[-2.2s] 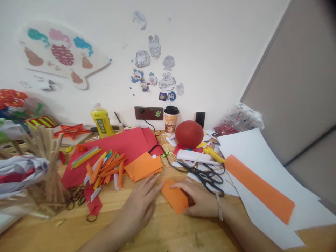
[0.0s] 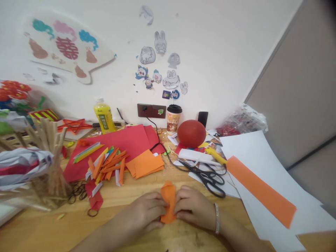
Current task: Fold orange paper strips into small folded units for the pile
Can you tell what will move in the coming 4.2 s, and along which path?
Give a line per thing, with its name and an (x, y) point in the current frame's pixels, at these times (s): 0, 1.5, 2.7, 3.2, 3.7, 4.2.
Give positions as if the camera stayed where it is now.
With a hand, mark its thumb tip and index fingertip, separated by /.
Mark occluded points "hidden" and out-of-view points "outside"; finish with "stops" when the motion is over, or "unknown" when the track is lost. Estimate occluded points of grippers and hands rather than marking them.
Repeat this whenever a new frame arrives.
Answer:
orange paper piece (first folded unit): (168, 203) (169, 197) (169, 198) (170, 199) (168, 194) (167, 191)
left hand: (166, 224)/(170, 217) (167, 206)/(165, 207) (168, 208)/(163, 207) (160, 202)/(166, 200) (156, 197)/(162, 199) (159, 192)/(157, 200)
right hand: (174, 215)/(173, 216) (170, 216)/(175, 207) (170, 218)/(171, 203) (176, 219)/(175, 204) (179, 197)/(177, 200) (178, 196)/(179, 199)

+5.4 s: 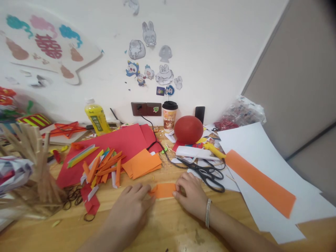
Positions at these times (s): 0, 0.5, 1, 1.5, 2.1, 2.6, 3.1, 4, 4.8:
orange paper piece (first folded unit): (164, 190) (157, 201) (165, 193) (166, 195) (167, 193) stops
left hand: (145, 203)/(155, 203) (153, 204)/(156, 188) (155, 198)/(153, 193) (157, 204)/(161, 198) (158, 197)/(159, 203) (157, 194)/(157, 201) (162, 195)/(165, 194) (156, 194)/(156, 199) (161, 194)/(168, 194)
right hand: (176, 193)/(178, 192) (168, 231)/(159, 213) (175, 195)/(173, 188) (171, 197)/(178, 196) (177, 193)/(178, 197) (175, 194)/(179, 194) (176, 191)/(179, 191) stops

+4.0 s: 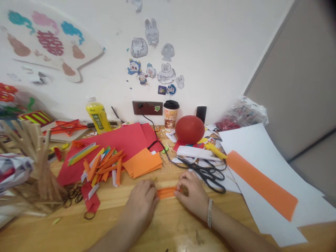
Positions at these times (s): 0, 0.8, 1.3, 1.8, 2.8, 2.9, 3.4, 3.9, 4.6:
orange paper piece (first folded unit): (166, 193) (166, 191) (166, 192) (166, 192) (171, 187) (170, 188) (168, 189) (151, 177) hidden
left hand: (156, 194)/(156, 199) (162, 194)/(168, 194) (151, 200)/(160, 199) (158, 201)/(165, 198) (169, 214)/(173, 194) (166, 216)/(169, 194) (145, 207)/(152, 202) (138, 186)/(138, 191) (135, 176)/(138, 178)
right hand: (177, 192)/(179, 192) (178, 191)/(179, 191) (178, 191)/(179, 191) (173, 193)/(174, 195) (176, 184)/(178, 182) (177, 184)/(179, 182) (182, 184)/(180, 185) (177, 185)/(179, 188) (179, 185)/(178, 188)

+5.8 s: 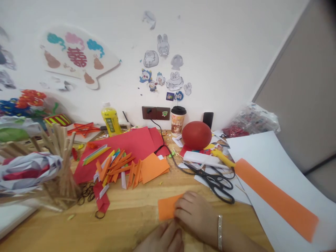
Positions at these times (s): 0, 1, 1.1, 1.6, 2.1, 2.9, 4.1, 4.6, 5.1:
orange paper piece (second folded unit): (172, 207) (174, 204) (174, 204) (173, 203) (175, 202) (174, 202) (168, 207) (168, 202) (168, 200)
left hand: (178, 243)/(180, 237) (175, 234)/(178, 217) (175, 235)/(179, 218) (176, 234)/(178, 218) (173, 235)/(177, 217) (157, 219)/(161, 217) (160, 226)/(169, 225) (166, 213)/(167, 219) (169, 208)/(167, 212)
right hand: (174, 214)/(175, 216) (179, 199)/(179, 200) (179, 199)/(179, 200) (179, 200)/(178, 199) (184, 198)/(185, 194) (186, 199)/(188, 196) (174, 222)/(174, 223) (173, 217)/(176, 214) (174, 211)/(176, 210)

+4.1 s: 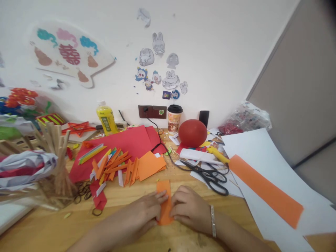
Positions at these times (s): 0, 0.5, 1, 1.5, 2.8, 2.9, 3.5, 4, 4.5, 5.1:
orange paper piece (second folded unit): (164, 202) (164, 198) (165, 196) (166, 195) (168, 198) (169, 201) (173, 207) (168, 202) stops
left hand: (157, 221)/(166, 219) (163, 208)/(164, 214) (166, 204)/(164, 207) (164, 204)/(164, 204) (153, 201)/(165, 198) (153, 211)/(166, 213) (169, 220)/(172, 218) (167, 216)/(169, 217) (169, 218)/(168, 221) (167, 210)/(165, 214)
right hand: (170, 216)/(170, 217) (169, 212)/(172, 209) (171, 206)/(172, 205) (169, 221)/(171, 202) (182, 198)/(178, 189) (182, 193)/(180, 184) (182, 208)/(176, 212) (173, 213)/(172, 214) (171, 221)/(173, 218) (169, 213)/(175, 211)

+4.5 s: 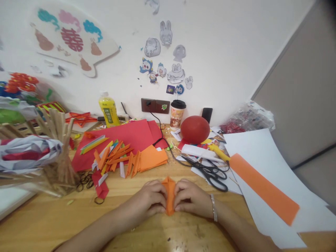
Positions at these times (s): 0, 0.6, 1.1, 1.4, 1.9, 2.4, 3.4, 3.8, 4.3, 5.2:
left hand: (169, 210)/(169, 212) (167, 202)/(165, 205) (168, 202)/(167, 203) (167, 201)/(165, 204) (167, 200)/(165, 204) (166, 205)/(168, 206) (167, 206)/(166, 209) stops
right hand: (171, 212)/(173, 210) (169, 205)/(175, 204) (169, 206)/(174, 204) (171, 204)/(175, 202) (171, 203)/(175, 203) (170, 207)/(173, 205) (172, 211)/(174, 207) (167, 218)/(173, 205) (167, 216)/(172, 204) (168, 218)/(174, 207)

